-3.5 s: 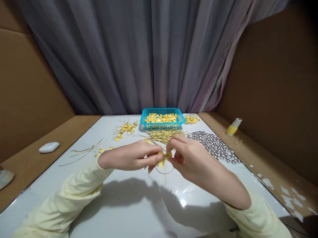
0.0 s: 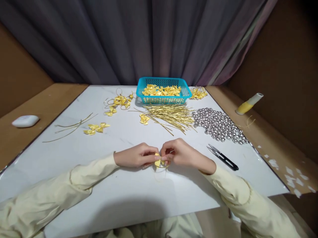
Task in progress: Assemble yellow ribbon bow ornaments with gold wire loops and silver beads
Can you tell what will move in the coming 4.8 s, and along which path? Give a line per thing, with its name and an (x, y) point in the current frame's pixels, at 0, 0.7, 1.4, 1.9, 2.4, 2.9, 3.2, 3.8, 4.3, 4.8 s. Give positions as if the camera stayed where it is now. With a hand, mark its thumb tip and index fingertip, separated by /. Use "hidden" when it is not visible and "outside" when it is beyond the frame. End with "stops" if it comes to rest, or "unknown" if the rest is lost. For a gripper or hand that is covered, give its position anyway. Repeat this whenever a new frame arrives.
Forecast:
yellow ribbon bow with gold loop and silver bead: (158, 161) (160, 163) (162, 160) (162, 155) (159, 147) (157, 145) (156, 144) (155, 148) (154, 150) (156, 158)
left hand: (161, 160)/(152, 166) (163, 161)/(156, 169) (166, 157)/(161, 163) (165, 154)/(161, 160) (158, 148)/(157, 152) (154, 148)/(156, 151) (154, 148)/(154, 153) (153, 150)/(152, 155) (153, 152)/(151, 157) (156, 159)/(155, 164)
right hand: (164, 158)/(164, 161) (167, 161)/(166, 163) (168, 156)/(167, 159) (168, 152)/(165, 151) (161, 151)/(159, 151) (165, 146)/(164, 147) (170, 137)/(172, 142) (161, 162)/(163, 154) (159, 155)/(164, 164) (160, 145)/(163, 154)

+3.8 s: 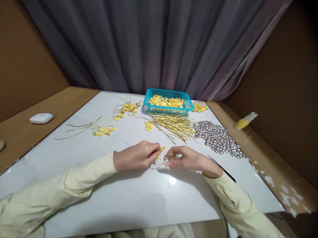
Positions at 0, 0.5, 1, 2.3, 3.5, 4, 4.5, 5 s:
yellow ribbon bow with gold loop and silver bead: (160, 153) (160, 154) (162, 161) (164, 158) (160, 144) (157, 137) (153, 132) (153, 131)
sewing needle with thin thread: hidden hidden hidden hidden hidden (165, 161) (167, 176) (193, 152)
left hand: (159, 154)/(158, 159) (159, 155)/(157, 161) (162, 162)/(160, 167) (164, 158)/(163, 161) (162, 143)/(160, 149) (159, 134)/(155, 140) (155, 130)/(151, 136) (154, 129)/(150, 135)
right hand: (166, 166)/(167, 159) (165, 159)/(169, 168) (166, 150)/(168, 159) (171, 156)/(176, 164) (172, 152)/(173, 149) (171, 160)/(168, 161) (181, 174)/(174, 170) (206, 168)/(201, 163)

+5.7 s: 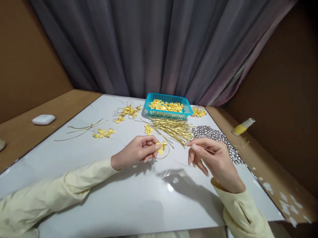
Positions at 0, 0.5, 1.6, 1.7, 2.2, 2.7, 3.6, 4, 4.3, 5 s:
yellow ribbon bow with gold loop and silver bead: (162, 147) (160, 154) (164, 162) (164, 160) (165, 158) (166, 159) (154, 135) (147, 127) (144, 126) (151, 154)
sewing needle with thin thread: (186, 145) (187, 145) hidden hidden hidden hidden (154, 173) (151, 172) (151, 176) (155, 220)
left hand: (163, 148)/(159, 152) (159, 154)/(157, 160) (165, 161)/(164, 167) (165, 159)/(164, 165) (164, 158)/(163, 163) (161, 161)/(164, 164) (156, 133)/(153, 137) (150, 126)/(147, 130) (147, 125)/(144, 129) (151, 153)/(149, 158)
right hand: (194, 148)/(188, 147) (190, 146)/(188, 150) (168, 155)/(172, 160) (169, 154)/(173, 159) (169, 161)/(172, 166) (167, 165)/(168, 171) (166, 168)/(156, 174) (168, 177)/(153, 175) (170, 185)/(152, 181) (167, 218)/(160, 224)

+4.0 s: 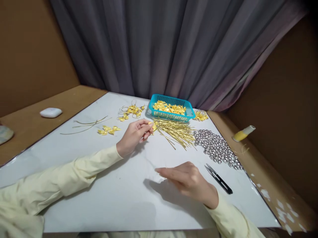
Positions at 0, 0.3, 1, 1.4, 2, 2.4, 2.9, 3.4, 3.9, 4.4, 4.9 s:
yellow ribbon bow with gold loop and silver bead: (154, 126) (151, 125) (157, 152) (168, 173) (175, 174) (176, 175) (175, 178) (175, 176) (174, 178) stops
sewing needle with thin thread: (155, 169) (157, 172) (163, 212) (180, 177) (183, 180) (183, 180) (183, 182) (183, 182) stops
left hand: (156, 125)/(153, 129) (153, 124)/(150, 128) (158, 151)/(155, 156) (166, 168)/(163, 174) (173, 169)/(168, 172) (173, 168)/(170, 173) (172, 174)/(170, 177) (173, 173)/(171, 177) (172, 173)/(170, 178) (169, 173)/(170, 176) (169, 171)/(170, 177)
right hand: (171, 176)/(157, 172) (173, 183)/(159, 177) (173, 211)/(168, 215) (186, 186)/(180, 189) (190, 184)/(182, 192) (189, 185)/(182, 192) (189, 188)/(182, 194) (189, 187)/(183, 196) (188, 185)/(182, 193) (188, 183)/(183, 190) (187, 184)/(184, 193)

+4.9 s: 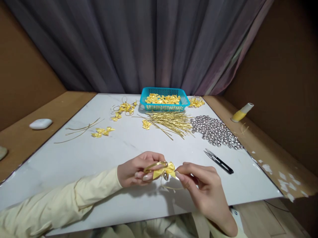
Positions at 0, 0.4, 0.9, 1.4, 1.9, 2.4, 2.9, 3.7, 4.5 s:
yellow ribbon bow with gold loop and silver bead: (165, 171) (167, 172) (167, 173) (167, 173) (167, 174) (167, 176) (166, 171) (168, 164) (170, 177)
sewing needle with thin thread: (175, 171) (176, 170) (177, 171) (177, 172) (177, 172) (177, 173) (178, 172) (188, 156) (183, 156)
left hand: (160, 164)/(162, 170) (160, 164)/(162, 171) (160, 165)/(162, 172) (160, 164)/(161, 172) (159, 165)/(162, 172) (160, 169)/(163, 174) (160, 164)/(162, 171) (168, 164)/(166, 171) (169, 178)/(172, 185)
right hand: (179, 174)/(176, 184) (181, 175)/(177, 185) (182, 177)/(178, 187) (181, 176)/(181, 187) (182, 177)/(180, 188) (181, 177)/(179, 188) (183, 176)/(184, 188) (195, 171)/(187, 163) (179, 175)/(175, 169)

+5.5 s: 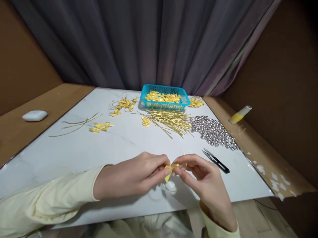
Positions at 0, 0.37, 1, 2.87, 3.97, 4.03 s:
yellow ribbon bow with gold loop and silver bead: (170, 171) (169, 170) (168, 158) (162, 129) (169, 159) (169, 159)
left hand: (171, 172)/(168, 178) (172, 172)/(166, 180) (169, 159)/(164, 168) (158, 131)/(156, 139) (165, 155)/(161, 164) (165, 155)/(158, 164)
right hand: (178, 171)/(176, 166) (177, 170)/(176, 165) (171, 178)/(171, 187) unknown

